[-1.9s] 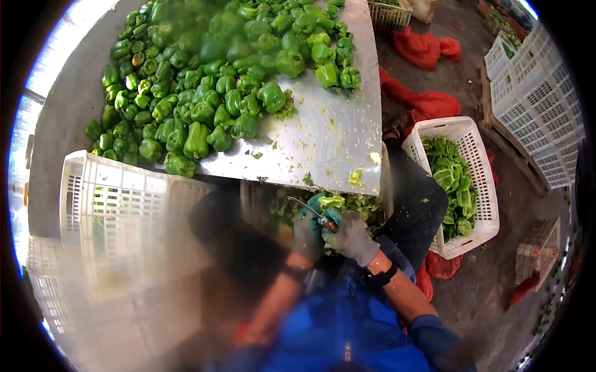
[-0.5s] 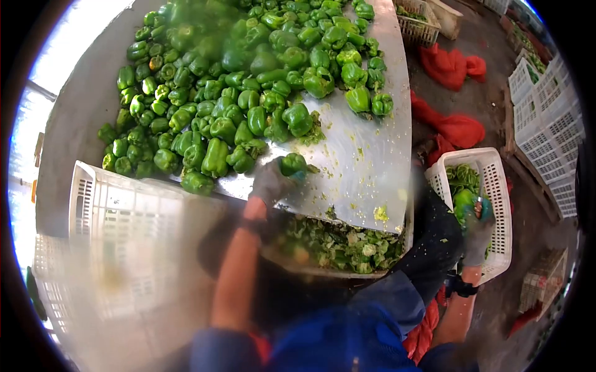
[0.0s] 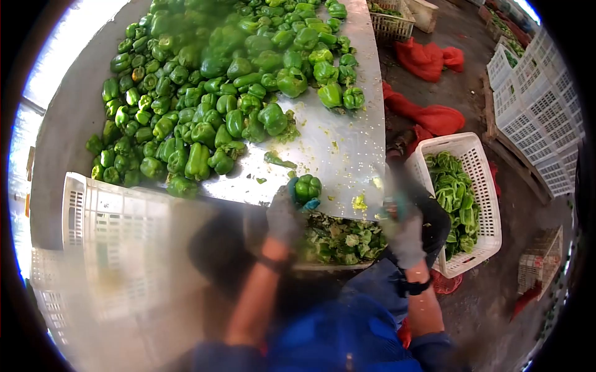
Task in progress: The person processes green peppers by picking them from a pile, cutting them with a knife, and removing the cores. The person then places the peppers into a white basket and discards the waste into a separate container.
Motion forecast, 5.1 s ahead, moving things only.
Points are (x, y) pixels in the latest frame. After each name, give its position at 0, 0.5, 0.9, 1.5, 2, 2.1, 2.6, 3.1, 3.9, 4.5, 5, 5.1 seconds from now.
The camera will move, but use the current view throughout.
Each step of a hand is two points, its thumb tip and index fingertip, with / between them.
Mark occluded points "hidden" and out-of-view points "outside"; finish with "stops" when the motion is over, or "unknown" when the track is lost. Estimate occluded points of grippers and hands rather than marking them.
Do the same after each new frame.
curved knife with wooden handle: (388, 200) (319, 191) (317, 191) (321, 202) (320, 199) (320, 199) (319, 195) hidden hidden hidden hidden (346, 208)
round green pepper: (307, 188) (308, 187) (305, 187) (308, 192) (311, 198) (311, 199) (296, 201) (298, 209) hidden hidden (325, 223) (325, 225)
left hand: (314, 202)/(294, 176) (297, 203)/(292, 178) (290, 202)/(287, 180) (310, 206)/(298, 195) (309, 192)/(309, 192) (308, 195)/(308, 192) (290, 198)/(296, 187) (296, 209)/(306, 200) (319, 218)/(319, 208) (320, 221)/(327, 216) (320, 218)/(333, 212) (325, 221)/(334, 211)
right hand: (384, 207)/(391, 199) (327, 215)/(329, 195) (320, 207)/(324, 194) (316, 215)/(322, 198) (322, 218)/(325, 200) (323, 218)/(322, 201) (319, 204)/(317, 204) (302, 213)/(312, 196) (329, 211)/(336, 203) (336, 217)/(342, 208) (335, 225)/(342, 211) (330, 225)/(337, 211)

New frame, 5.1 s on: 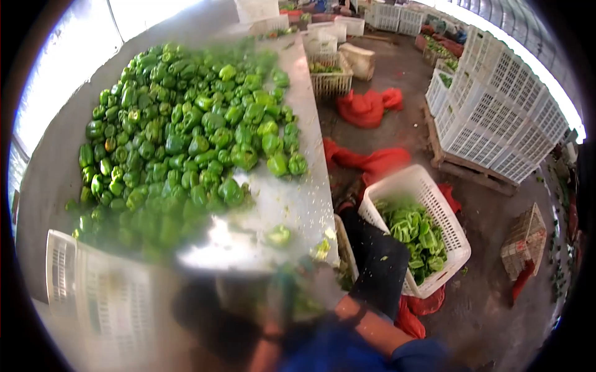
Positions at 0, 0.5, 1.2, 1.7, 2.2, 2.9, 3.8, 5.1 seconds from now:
curved knife with wooden handle: (304, 260) (305, 248) (294, 263) (299, 261) (277, 238) (361, 242) (328, 268) hidden
round green pepper: (287, 276) (291, 277) (281, 274) (254, 260) (242, 252) (398, 209) hidden hidden
green pepper half: (279, 236) (279, 236) (279, 236) (279, 236) (273, 239) (347, 266) (312, 278) hidden
left hand: (286, 273)/(293, 265) (293, 273)/(295, 265) (276, 270)/(281, 258) (251, 256)/(247, 244) (242, 247)/(240, 242) (362, 212)/(356, 190) (316, 280)/(309, 262) (307, 279)/(305, 272)
right hand: (293, 277)/(298, 264) (298, 273)/(299, 264) (293, 281)/(295, 263) (292, 273)/(297, 266) (275, 241)/(278, 230) (349, 256)/(347, 252) (327, 286)/(334, 267) (315, 284)/(320, 262)

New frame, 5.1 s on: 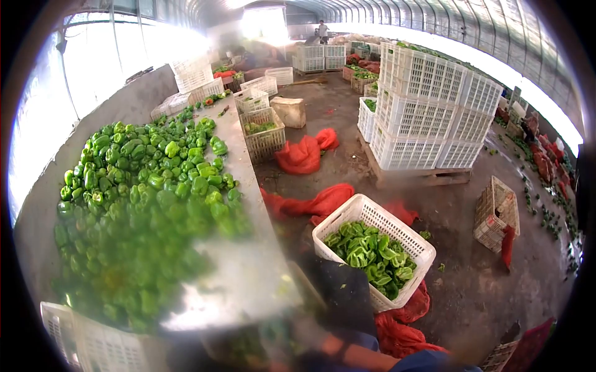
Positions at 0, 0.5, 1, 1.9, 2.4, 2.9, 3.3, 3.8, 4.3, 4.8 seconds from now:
curved knife with wooden handle: hidden (283, 301) (289, 303) (274, 310) (281, 314) (279, 260) (286, 305) (302, 305) (294, 306) (256, 288)
green pepper half: hidden (281, 329) (266, 326) (278, 321) (272, 321) (288, 266) hidden hidden hidden hidden
long green pepper: (183, 270) (183, 270) (183, 270) (183, 270) (183, 270) (183, 270) (183, 270) (183, 270) (189, 274) (221, 297)
left hand: (277, 321)/(274, 315) (272, 322)/(274, 314) (266, 324)/(267, 316) (281, 323)/(278, 312) (267, 310)/(263, 302) (257, 300)/(242, 289) (221, 301)/(217, 296) (250, 253)/(233, 241) (195, 277)/(183, 275) (225, 302)/(223, 293)
right hand: (288, 324)/(286, 304) (284, 321)/(283, 310) (289, 321)/(290, 309) (281, 317)/(283, 312) (284, 328)/(281, 321) (279, 271)/(281, 267) (287, 321)/(291, 316) (299, 317)/(303, 316) (295, 317)/(300, 315) (261, 303)/(264, 300)

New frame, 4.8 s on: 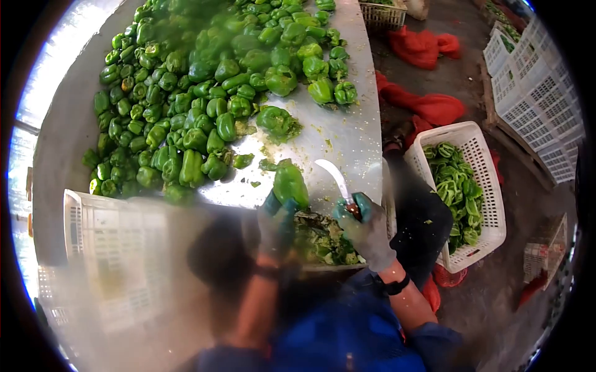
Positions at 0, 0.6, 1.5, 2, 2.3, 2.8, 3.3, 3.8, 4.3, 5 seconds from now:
curved knife with wooden handle: (342, 186) (346, 206) (332, 202) (325, 201) (331, 196) (342, 185) (316, 193) (311, 196) hidden hidden
long green pepper: (290, 184) (320, 199) (307, 205) (305, 206) (306, 207) (308, 204) (304, 209) (301, 234) (313, 241) (312, 241)
left hand: (292, 192)/(292, 176) (318, 209)/(312, 191) (314, 209)/(295, 192) (288, 210)/(284, 197) (288, 218)/(285, 203) (291, 218)/(283, 201) (296, 221)/(286, 203) (291, 235)/(285, 219) (306, 236)/(302, 218) (310, 238)/(305, 221)
right hand: (340, 210)/(344, 207) (345, 224)/(353, 220) (321, 223)/(323, 214) (322, 215)/(324, 217) (326, 209)/(339, 206) (335, 189)/(339, 196) (311, 200)/(321, 188) (304, 216)/(316, 199) (325, 238)/(332, 230) (324, 248)/(332, 232)

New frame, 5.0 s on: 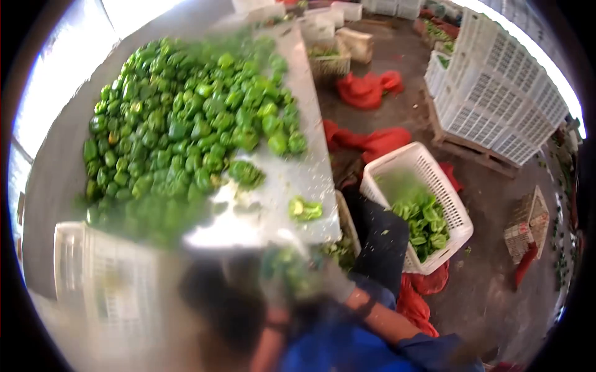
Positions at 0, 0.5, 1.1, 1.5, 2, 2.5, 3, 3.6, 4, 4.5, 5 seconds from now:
curved knife with wooden handle: hidden (311, 201) (292, 201) (305, 204) (347, 216) (333, 238) (330, 235) (344, 242) (345, 233) (332, 221) (325, 177)
long green pepper: (285, 264) (261, 224) (256, 218) (269, 211) (335, 231) (315, 247) (309, 251) (311, 255) (290, 248) (303, 239) (307, 202)
left hand: (282, 261)/(276, 248) (249, 223)/(245, 212) (244, 219)/(239, 206) (269, 212)/(265, 197) (346, 243)/(331, 205) (308, 251)/(307, 237) (305, 263)/(307, 252) (305, 259)/(304, 254) (291, 248)/(293, 244) (293, 251)/(281, 232) (222, 233)/(211, 218)
right hand: (296, 270)/(301, 256) (308, 206)/(312, 192) (290, 211)/(294, 190) (302, 217)/(312, 206) (339, 219)/(336, 219) (324, 245)/(335, 237) (327, 250)/(332, 242) (343, 259)/(334, 254) (336, 250)/(337, 247) (321, 238)/(320, 234) (322, 197)/(322, 193)

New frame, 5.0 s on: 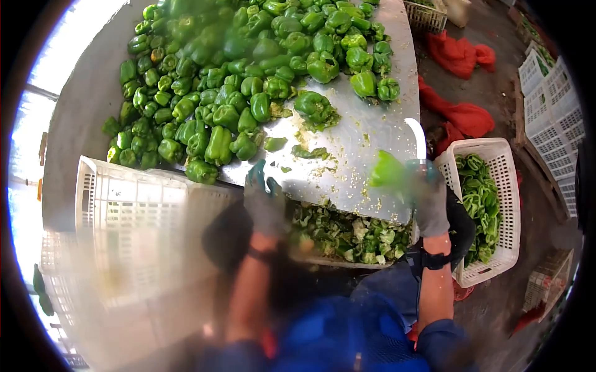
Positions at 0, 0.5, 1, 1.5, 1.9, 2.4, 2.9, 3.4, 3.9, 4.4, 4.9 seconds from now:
curved knife with wooden handle: (420, 149) (501, 212) (508, 222) (466, 189) (357, 189) (377, 157) (359, 177) hidden hidden hidden hidden
long green pepper: (388, 172) (478, 214) hidden hidden hidden hidden hidden hidden hidden hidden hidden
small green pepper: (244, 147) (244, 147) (245, 148) (297, 170) (337, 180) (349, 165) (350, 163) (349, 158) (351, 162) (350, 168) (356, 172)
left hand: (272, 179)/(263, 159) (321, 172)/(323, 148) (270, 159)/(254, 135) (306, 178)/(291, 151) (335, 181)/(328, 165) (344, 175)/(331, 155) (349, 172)/(335, 155) (358, 164)/(340, 149) (360, 168)/(344, 151) (362, 179)/(355, 160) (346, 180)/(343, 160)
right hand: (409, 173)/(409, 167) (491, 220)/(495, 215) (499, 226)/(497, 230) (450, 203)/(455, 198) (350, 192)/(359, 171) (367, 168)/(378, 164) (359, 190)/(366, 176) (358, 180)/(359, 178) (361, 187)/(361, 182) (359, 195)/(358, 190) (374, 187)/(368, 184)

